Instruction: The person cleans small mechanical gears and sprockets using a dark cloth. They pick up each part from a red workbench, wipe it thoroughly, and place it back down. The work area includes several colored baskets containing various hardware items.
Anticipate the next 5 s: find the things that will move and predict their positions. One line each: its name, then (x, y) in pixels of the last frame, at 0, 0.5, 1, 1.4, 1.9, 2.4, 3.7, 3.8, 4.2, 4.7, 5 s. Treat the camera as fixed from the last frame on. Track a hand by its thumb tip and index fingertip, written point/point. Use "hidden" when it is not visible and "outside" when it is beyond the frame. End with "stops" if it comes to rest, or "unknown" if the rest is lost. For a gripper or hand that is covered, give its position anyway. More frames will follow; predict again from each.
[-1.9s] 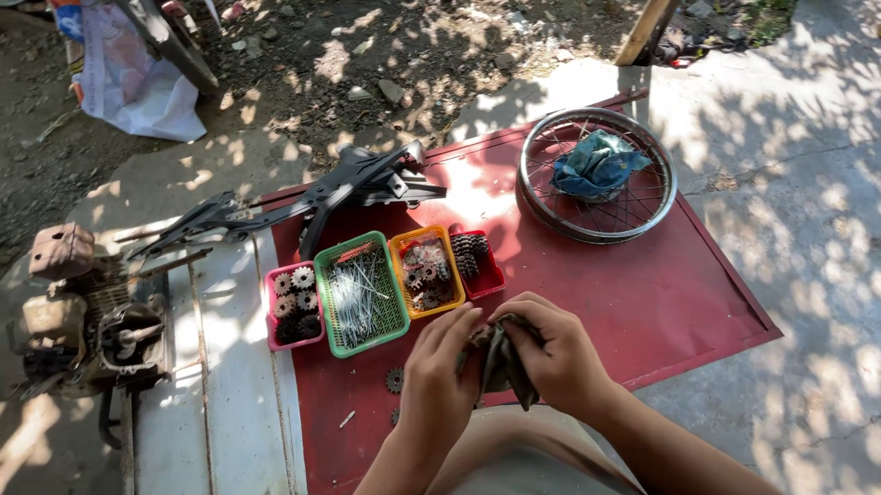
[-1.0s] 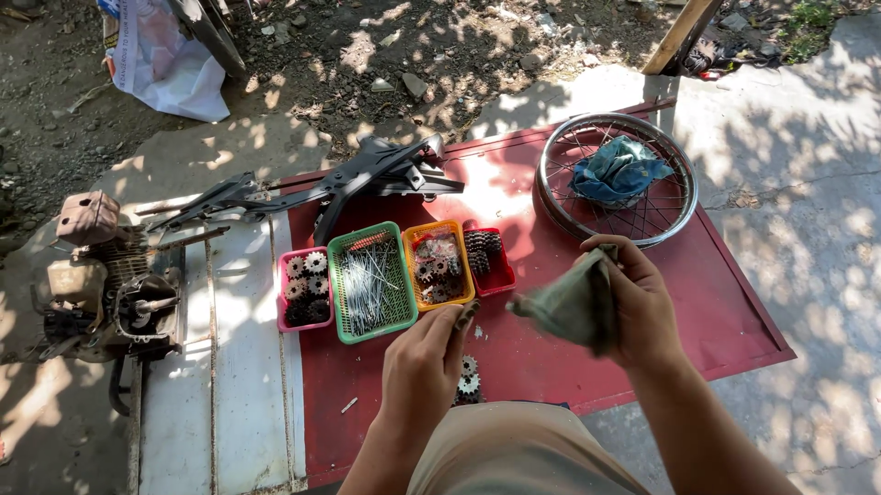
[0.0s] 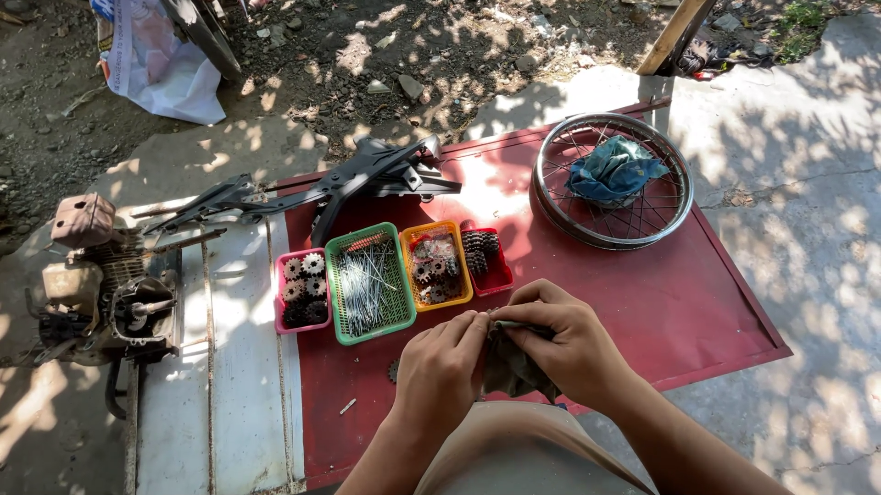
dark olive cloth: (518, 363) (511, 345) (485, 368) (482, 354) (450, 366) (458, 371) (490, 387) (487, 387) (482, 380) (494, 372) (508, 366)
large brown sprocket: (483, 322) (484, 324) (465, 333) (449, 341) (431, 339) (446, 334) hidden hidden hidden (474, 344) (464, 345)
left hand: (481, 352)/(484, 309) (474, 353)/(477, 311) (462, 344)/(462, 318) (462, 341)/(458, 319) (440, 352)/(451, 310) (444, 353)/(456, 316) (462, 385)/(461, 345) (459, 369)/(462, 353) (456, 367)/(455, 360) (461, 368)/(469, 335) (460, 360)/(461, 331)
right hand: (516, 334)/(493, 321) (512, 308)/(502, 302) (484, 341)/(470, 331) (493, 321)/(477, 316) (457, 341)/(443, 324) (467, 330)/(457, 325) (492, 358)/(477, 344) (489, 345)/(483, 341) (487, 358)/(475, 339) (493, 317)/(488, 325) (518, 326)/(499, 314)

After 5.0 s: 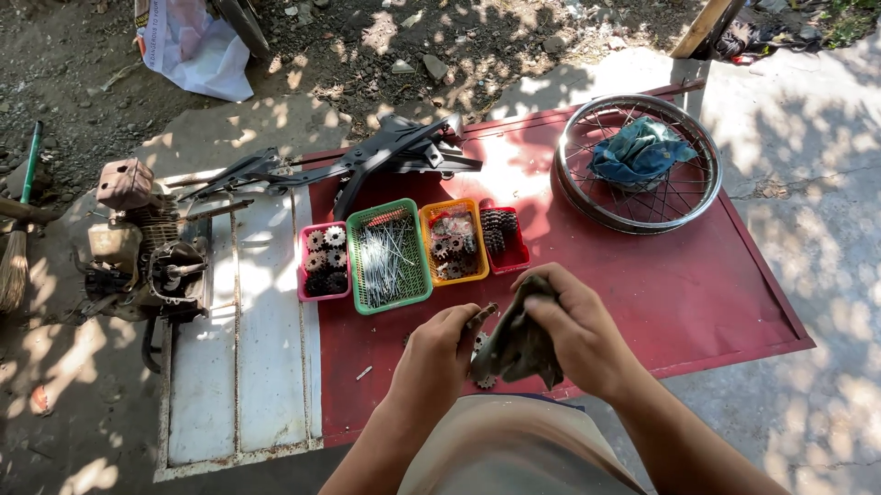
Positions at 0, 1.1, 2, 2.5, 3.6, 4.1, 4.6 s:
dark olive cloth: (520, 341) (503, 346) (500, 358) (520, 348) (515, 362) (498, 349) (505, 356)
left hand: (473, 335)/(476, 306) (475, 341)/(493, 290) (467, 355)/(488, 311) (464, 345)/(479, 300) (478, 333)/(459, 337) (465, 335)/(467, 313) (475, 345)/(488, 308)
right hand: (532, 302)/(514, 291) (513, 311)/(503, 303) (506, 336)/(489, 332) (523, 318)/(509, 314) (509, 335)/(492, 321) (503, 315)/(491, 311) (506, 328)/(489, 314)

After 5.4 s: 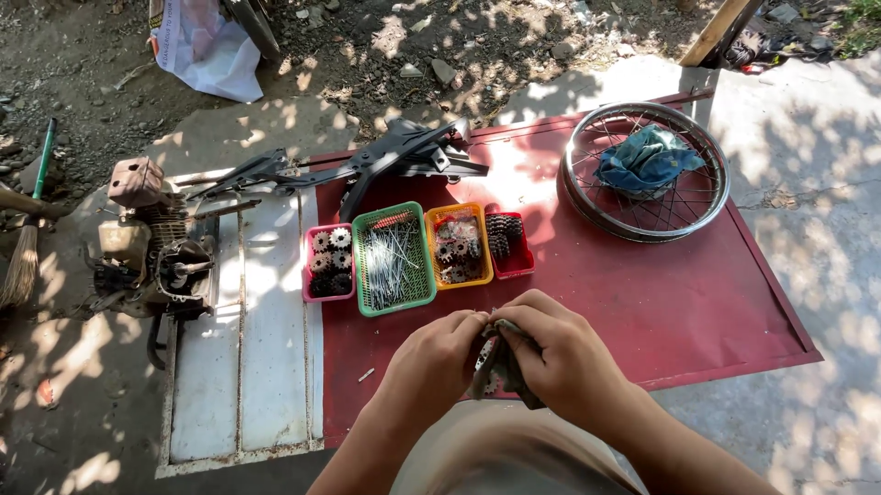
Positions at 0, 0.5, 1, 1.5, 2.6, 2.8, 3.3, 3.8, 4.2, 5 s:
dark olive cloth: (504, 363) (508, 363) (503, 349) (490, 363) (502, 359) (505, 343) (495, 351) (494, 355) (500, 342) (508, 357)
left hand: (481, 355)/(488, 319) (468, 351)/(467, 339) (475, 355)/(477, 344) (462, 350)/(467, 335) (471, 338)/(479, 304) (468, 345)/(477, 308) (466, 339)/(470, 315) (463, 352)/(465, 337) (478, 338)/(473, 326) (476, 349)/(480, 305)
right hand: (505, 334)/(492, 322) (504, 336)/(491, 322) (501, 315)/(491, 313) (494, 341)/(481, 319) (498, 320)/(490, 313) (504, 300)/(494, 297) (492, 324)/(483, 312) (494, 338)/(482, 315) (498, 301)/(494, 306) (510, 325)/(495, 320)

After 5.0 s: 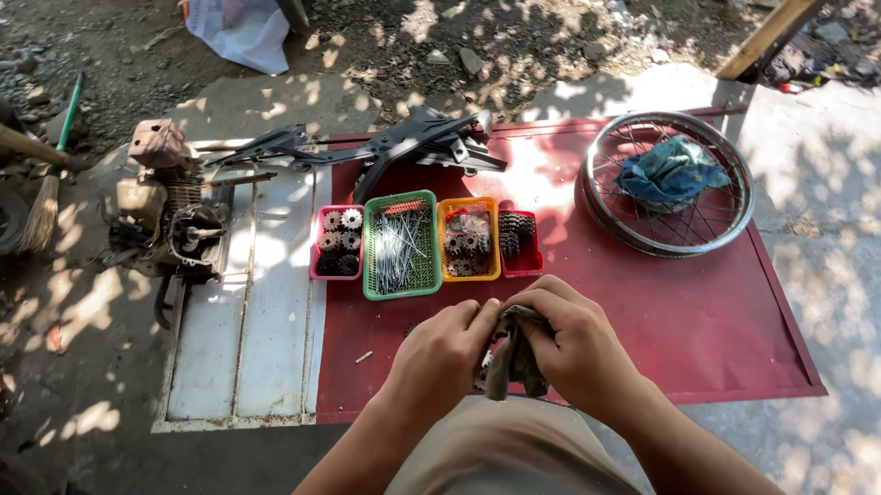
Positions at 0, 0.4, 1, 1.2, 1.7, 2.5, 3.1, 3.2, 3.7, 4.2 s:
dark olive cloth: (516, 352) (516, 359) (527, 340) (516, 362) (503, 343) (473, 355) (513, 350) (526, 310) (453, 302) (466, 297)
large brown sprocket: (498, 326) (484, 323) (503, 320) (495, 328) (486, 326) (464, 329) (459, 311) (462, 318) hidden hidden
left hand: (485, 342)/(493, 299) (472, 346)/(479, 302) (494, 347)/(500, 309) (487, 343)/(489, 318) (480, 346)/(486, 314) (462, 330)/(482, 291) (424, 298)/(452, 273) (419, 299)/(452, 284) (429, 292)/(468, 281) (435, 292)/(468, 281)
right hand: (521, 321)/(507, 315) (515, 320)/(497, 316) (528, 296)/(513, 294) (519, 335)/(503, 319) (520, 305)/(509, 304) (497, 343)/(480, 317) (527, 326)/(513, 304) (558, 303)/(552, 276) (495, 341)/(466, 299) (466, 351)/(458, 316)

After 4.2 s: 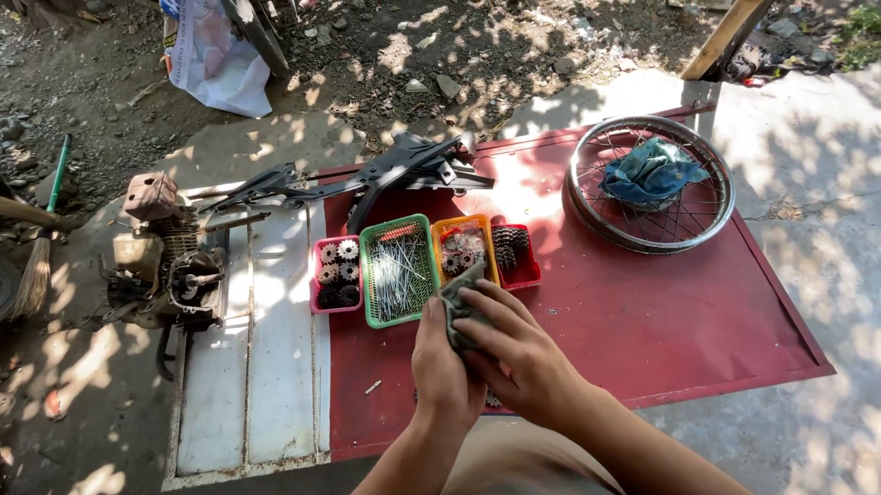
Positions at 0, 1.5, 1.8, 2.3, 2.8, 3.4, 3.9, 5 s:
dark olive cloth: (463, 305) (469, 312) (497, 270) (453, 311) (453, 329) (492, 313) (452, 338) (508, 251)
large brown sprocket: hidden (456, 335) (450, 327) (439, 317) (430, 310) (463, 349) hidden (450, 336)
left hand: (431, 304)/(463, 290) (425, 308)/(476, 285) (422, 312)/(474, 287) (425, 301)/(460, 284) (406, 303)/(433, 285) (439, 304)/(486, 309) (430, 299)/(478, 291) (434, 302)/(485, 288)
right hand: (468, 359)/(456, 324) (486, 319)/(475, 297) (499, 282)/(491, 263) (477, 325)/(453, 300) (467, 358)/(443, 335) (490, 322)/(483, 307) (469, 372)/(448, 351) (518, 267)/(509, 249)

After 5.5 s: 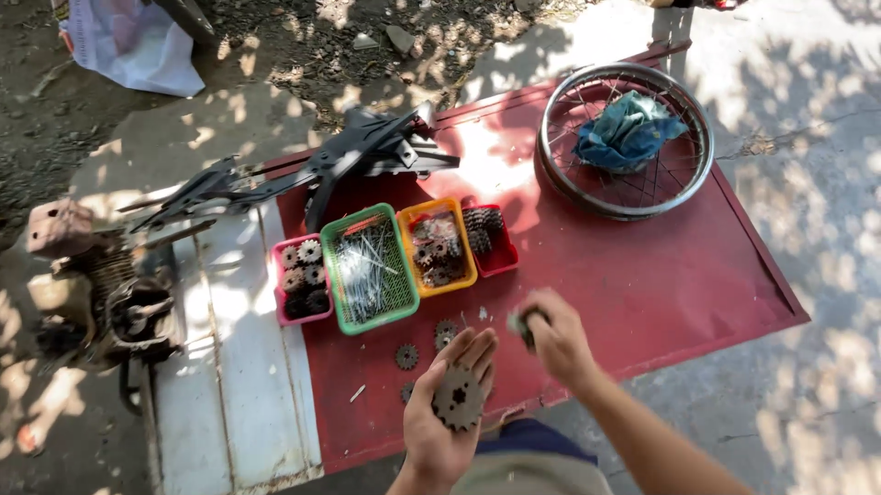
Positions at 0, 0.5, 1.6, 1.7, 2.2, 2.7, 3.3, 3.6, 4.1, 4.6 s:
dark olive cloth: (524, 325) (501, 318) (501, 269) (503, 269) (496, 316) (490, 362) (475, 390) (459, 338) (402, 285) (447, 305)
large brown sprocket: (458, 396) (480, 271) (479, 227) (476, 225) (476, 225) (476, 225) (476, 225) (476, 225) (476, 225) hidden
silver sprocket: (477, 364) (477, 364) (477, 364) (477, 364) (477, 364) (473, 377) (460, 366) (458, 363) (450, 341) (436, 303)
left hand: (442, 368)/(471, 331) (474, 305)/(476, 297) (479, 266)/(480, 259) (479, 274)/(481, 268) (450, 347)/(447, 345) (458, 378)/(456, 373) (448, 353)/(465, 353) (445, 340)/(471, 333) (370, 253)/(415, 243) (414, 282)/(441, 257)
right hand: (532, 316)/(519, 322) (497, 305)/(497, 307) (493, 252)/(491, 256) (495, 254)/(495, 257) (479, 328)/(483, 318) (477, 363)/(489, 356) (462, 367)/(458, 372) (467, 352)/(466, 322) (403, 308)/(389, 292) (465, 298)/(447, 288)

